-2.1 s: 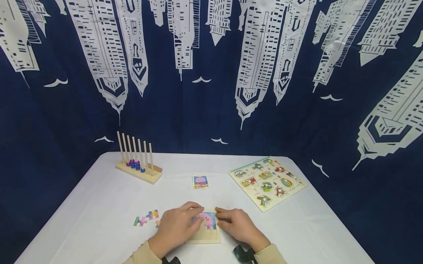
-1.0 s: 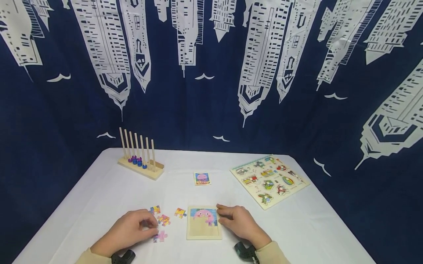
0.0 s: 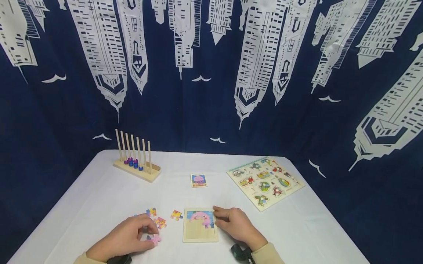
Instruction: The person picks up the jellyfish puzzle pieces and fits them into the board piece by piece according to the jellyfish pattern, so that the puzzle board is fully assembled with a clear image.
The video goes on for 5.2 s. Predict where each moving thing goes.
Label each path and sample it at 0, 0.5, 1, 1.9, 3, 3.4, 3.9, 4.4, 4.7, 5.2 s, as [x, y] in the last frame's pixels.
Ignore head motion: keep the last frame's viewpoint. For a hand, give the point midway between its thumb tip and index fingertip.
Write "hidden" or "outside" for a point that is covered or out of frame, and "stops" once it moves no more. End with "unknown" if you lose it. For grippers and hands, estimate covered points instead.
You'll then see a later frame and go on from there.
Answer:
pink center jigsaw piece: [154, 238] [153, 230] [159, 229] [201, 222] stops
left hand: [162, 239] [161, 226] [165, 224] [206, 217] [208, 223] [209, 224] [208, 224] [208, 224] [208, 220] [166, 191]

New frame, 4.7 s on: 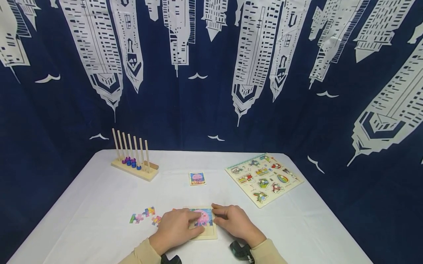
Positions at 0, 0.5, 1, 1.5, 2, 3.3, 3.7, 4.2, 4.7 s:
left hand: [207, 219] [164, 190] [134, 195] [139, 217] [140, 222] [141, 219] [141, 218] [140, 219] [139, 213]

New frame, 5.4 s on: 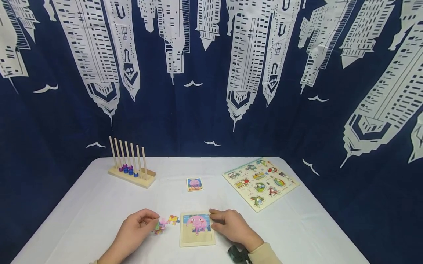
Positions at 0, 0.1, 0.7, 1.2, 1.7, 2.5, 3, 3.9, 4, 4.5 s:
green and pink edge jigsaw piece: [161, 225] [166, 227] [188, 228] stops
left hand: [163, 219] [168, 222] [189, 225] [191, 226] [195, 230] [196, 230] [172, 207] [145, 213] [147, 212] [168, 217]

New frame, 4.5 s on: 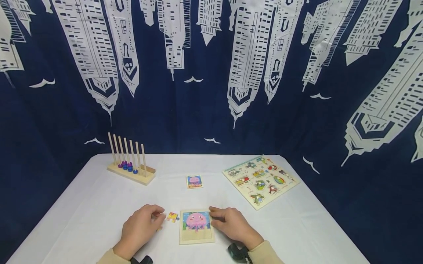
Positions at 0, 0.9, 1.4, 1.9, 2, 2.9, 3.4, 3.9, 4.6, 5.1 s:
orange and blue corner jigsaw piece: [146, 216] [146, 216] [147, 216] [145, 213] [145, 213] [140, 214] [141, 214] [142, 215] [145, 213] [167, 219]
left hand: [168, 215] [143, 211] [148, 217] [148, 214] [148, 215] [145, 216] [146, 215] [145, 216] [149, 216] [169, 222]

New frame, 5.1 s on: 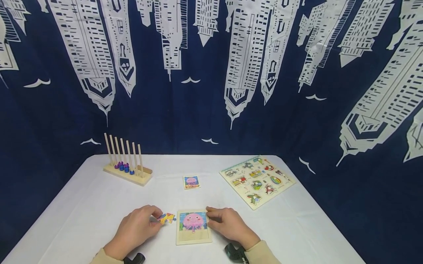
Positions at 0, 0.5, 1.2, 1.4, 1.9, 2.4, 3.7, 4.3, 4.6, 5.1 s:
orange and blue corner jigsaw piece: [163, 219] [186, 232] [204, 235] stops
left hand: [166, 222] [190, 234] [207, 236] [209, 235] [210, 238] [210, 242] [160, 223] [158, 225] [158, 224] [159, 221]

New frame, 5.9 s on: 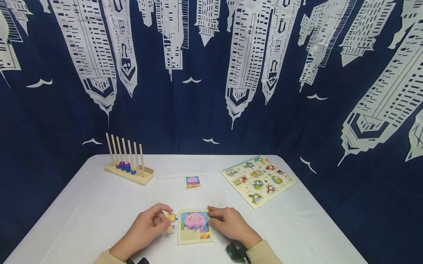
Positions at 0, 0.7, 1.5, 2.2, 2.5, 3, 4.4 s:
pink and orange edge jigsaw piece: [169, 225] [190, 233] [197, 235] [197, 235] [199, 235] [199, 235] [195, 236]
left hand: [177, 218] [196, 227] [201, 234] [200, 233] [202, 236] [202, 238] [175, 218]

